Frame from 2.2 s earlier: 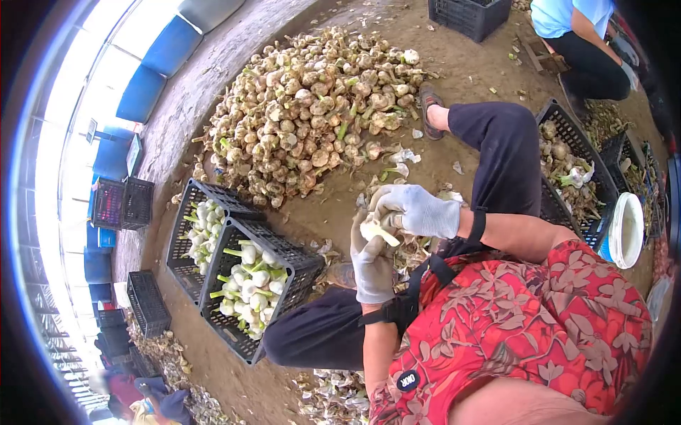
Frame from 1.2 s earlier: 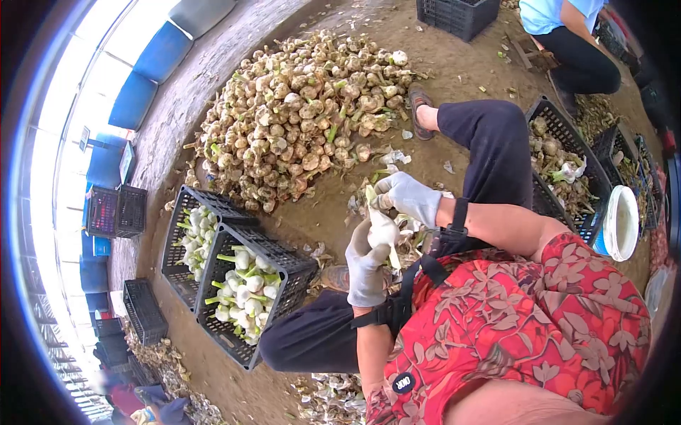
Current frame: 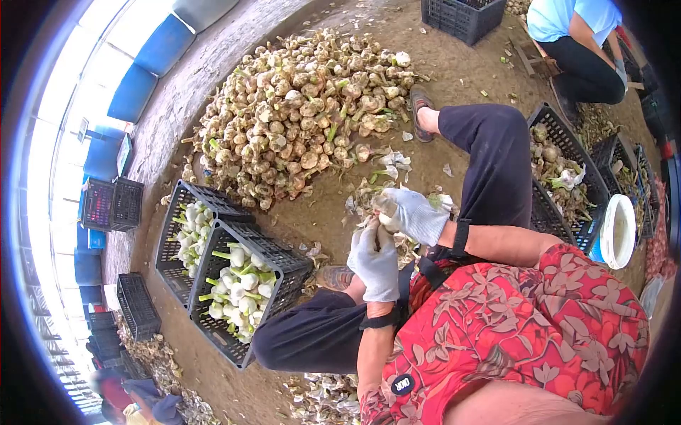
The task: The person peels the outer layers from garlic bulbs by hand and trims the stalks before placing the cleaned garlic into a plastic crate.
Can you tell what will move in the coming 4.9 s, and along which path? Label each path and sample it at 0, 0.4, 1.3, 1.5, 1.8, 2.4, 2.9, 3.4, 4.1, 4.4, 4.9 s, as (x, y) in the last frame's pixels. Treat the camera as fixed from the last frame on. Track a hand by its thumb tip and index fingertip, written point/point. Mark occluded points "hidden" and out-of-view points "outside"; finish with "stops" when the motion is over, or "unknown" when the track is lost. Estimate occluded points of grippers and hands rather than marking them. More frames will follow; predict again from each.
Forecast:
garlic bulb with pale stalk: (385, 219) (389, 210) (380, 232) (385, 218) (374, 205) (343, 225) (344, 232) (341, 251) (337, 251) (330, 250) (321, 260)
left hand: (377, 227)/(375, 219) (383, 226)/(374, 218) (366, 233)/(361, 230) (351, 233)/(346, 230) (384, 226)/(358, 209) (349, 235)/(325, 221) (338, 243)/(332, 222) (319, 249)/(337, 230) (313, 252)/(330, 231) (308, 253)/(325, 232) (306, 255)/(314, 234)
right hand: (374, 205)/(383, 210) (385, 192)/(378, 202) (373, 206)/(371, 221) (383, 186)/(374, 208) (382, 185)/(371, 191) (359, 225)/(359, 218) (364, 207)/(362, 205) (360, 255)/(353, 251) (341, 241)/(343, 240) (342, 254)/(337, 239) (363, 208)/(349, 196)

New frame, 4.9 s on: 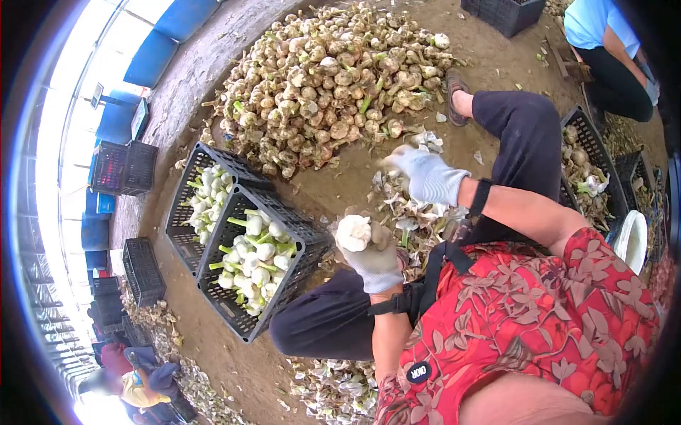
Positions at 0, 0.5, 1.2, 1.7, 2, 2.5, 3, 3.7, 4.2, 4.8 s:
garlic bulb with pale stalk: (353, 233) (356, 228) (202, 217) hidden hidden hidden hidden hidden hidden hidden
garlic bulb with long stalk: (395, 127) (395, 127) hidden hidden hidden (364, 200) (375, 227) (368, 232) (368, 229) (362, 233)
left hand: (337, 227)/(348, 205) (337, 230)/(355, 215) (216, 209)/(221, 199) (406, 140)/(396, 129) (412, 193)/(411, 186) (386, 191)/(357, 176) (368, 239)/(356, 200) (368, 241)/(335, 205) (365, 231)/(337, 206) (332, 234)/(329, 203)
right hand: (402, 183)/(389, 169) (378, 248)/(372, 243) (358, 55)/(357, 64) outside/(422, 5) outside/(410, 4) (366, 187)/(374, 175) (393, 200)/(375, 203) (364, 216)/(357, 208) (383, 208)/(367, 192) (366, 210)/(369, 216)

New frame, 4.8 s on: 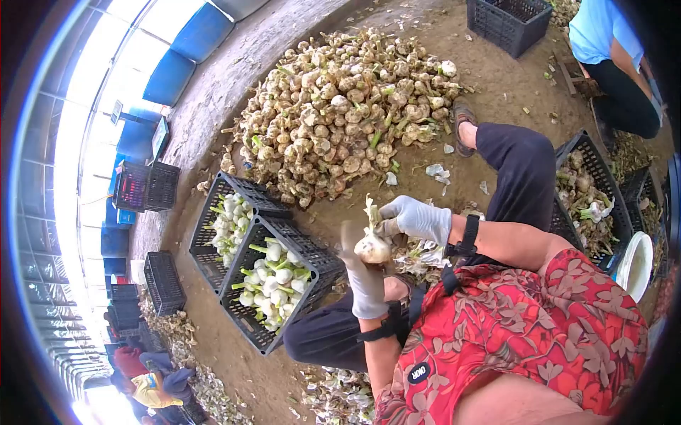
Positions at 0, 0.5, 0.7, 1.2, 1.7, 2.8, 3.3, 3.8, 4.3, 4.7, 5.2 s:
garlic bulb with long stalk: (373, 248) (359, 240) (374, 256) (383, 260) (391, 263) (363, 260) (354, 253) (315, 244) hidden hidden hidden
left hand: (350, 248)/(347, 225) (338, 243)/(356, 230) (355, 248)/(371, 241) (348, 255)/(378, 250) (363, 246)/(389, 254) (347, 248)/(365, 230) (348, 243)/(353, 227) (301, 238)/(304, 230) (322, 168)/(313, 164) (421, 151)/(425, 136) (397, 195)/(386, 188)
right hand: (374, 230)/(377, 234) (380, 250)/(375, 243) (387, 212)/(386, 205) (400, 253)/(383, 236) (401, 245)/(395, 235) (402, 223)/(396, 229) (385, 250)/(372, 226) (386, 182)/(389, 182) (443, 50)/(441, 57) (465, 42)/(461, 49) (400, 169)/(400, 159)

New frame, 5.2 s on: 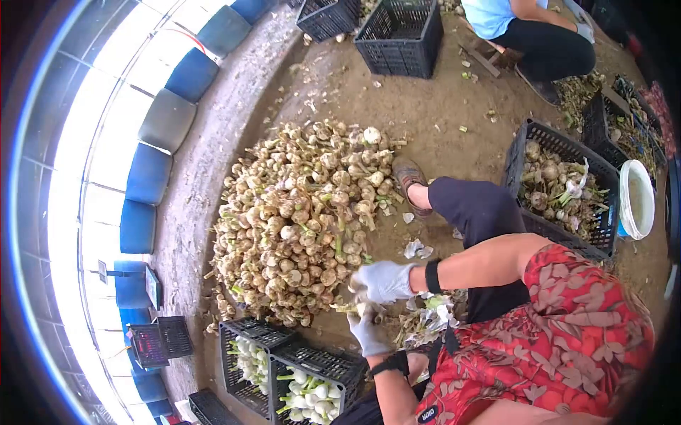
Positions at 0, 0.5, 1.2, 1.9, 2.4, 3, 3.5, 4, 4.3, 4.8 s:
garlic bulb with stalk: (364, 309) (373, 355) (374, 359) (370, 356) (401, 361) (362, 353) (363, 374) (311, 409) hidden hidden
left hand: (370, 305)/(359, 301) (381, 350)/(354, 347) (390, 356)/(339, 364) (353, 359)/(364, 346) (376, 367)/(395, 345) (364, 377)/(352, 351) (346, 373)/(347, 370) (304, 405)/(297, 395) (361, 308)/(355, 302) (387, 280)/(382, 277)
right hand: (357, 299)/(355, 284) (367, 347)/(363, 340) (382, 340)/(367, 342) (381, 361)/(377, 356) (361, 318)/(362, 323) (363, 348)/(364, 347) (375, 323)/(374, 319) (338, 299)/(337, 286) (316, 237)/(320, 234) (321, 264)/(328, 254)

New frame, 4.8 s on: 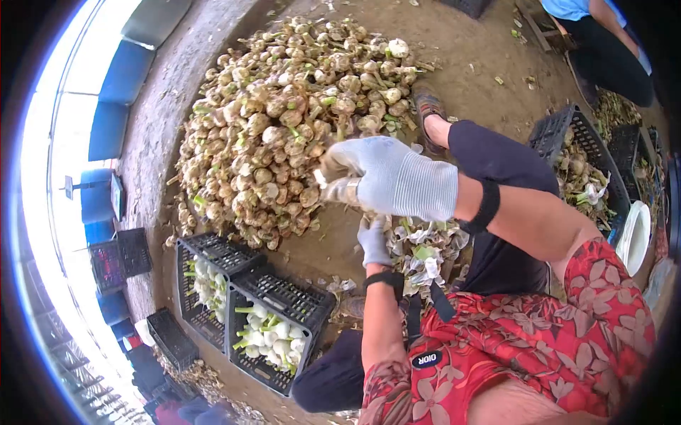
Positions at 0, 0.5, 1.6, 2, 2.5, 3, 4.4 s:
large garlic bulb with green stalk: (373, 216) (353, 324) (365, 332) (372, 325) (359, 350) (353, 339) (368, 332)
left hand: (380, 217)/(375, 211) (376, 313)/(336, 304) (376, 325)/(336, 322) (360, 346)/(362, 305) (324, 353)/(344, 310) (364, 351)/(326, 319) (400, 329)/(337, 329)
right hand: (327, 193)/(336, 177) (344, 326)/(344, 308) (378, 307)/(359, 298) (369, 289)/(363, 281) (367, 343)/(347, 326) (348, 321)/(344, 313) (378, 308)/(367, 301)

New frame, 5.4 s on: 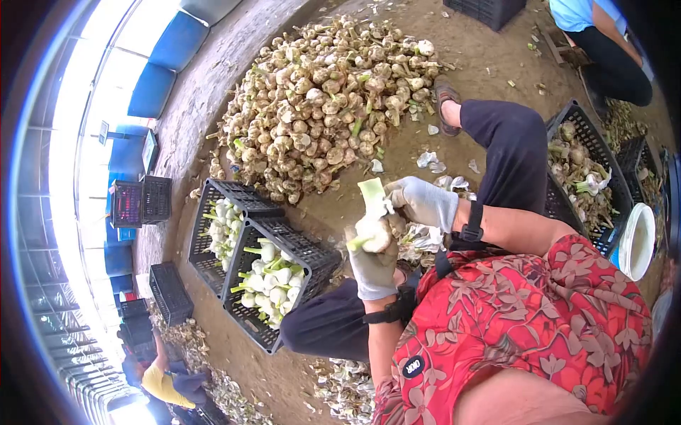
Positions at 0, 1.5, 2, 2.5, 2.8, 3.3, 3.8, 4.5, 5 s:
large garlic bulb with green stalk: (373, 234) (356, 180) (346, 187) (330, 158) (339, 169) (346, 187) (328, 198) (342, 238) (343, 245)
left hand: (347, 226)/(378, 214) (365, 224)/(364, 214) (334, 202)/(335, 198) (402, 204)/(402, 202) (364, 210)/(343, 198) (351, 211)/(348, 207) (318, 213)/(337, 188) (360, 238)/(310, 216) (357, 248)/(329, 224)
right hand: (385, 201)/(377, 206) (386, 194)/(364, 194) (364, 215)/(349, 217) (342, 140)/(337, 137) (338, 134)/(347, 143) (336, 151)/(347, 164) (343, 188)/(335, 182) (345, 229)/(334, 226) (354, 237)/(335, 234)

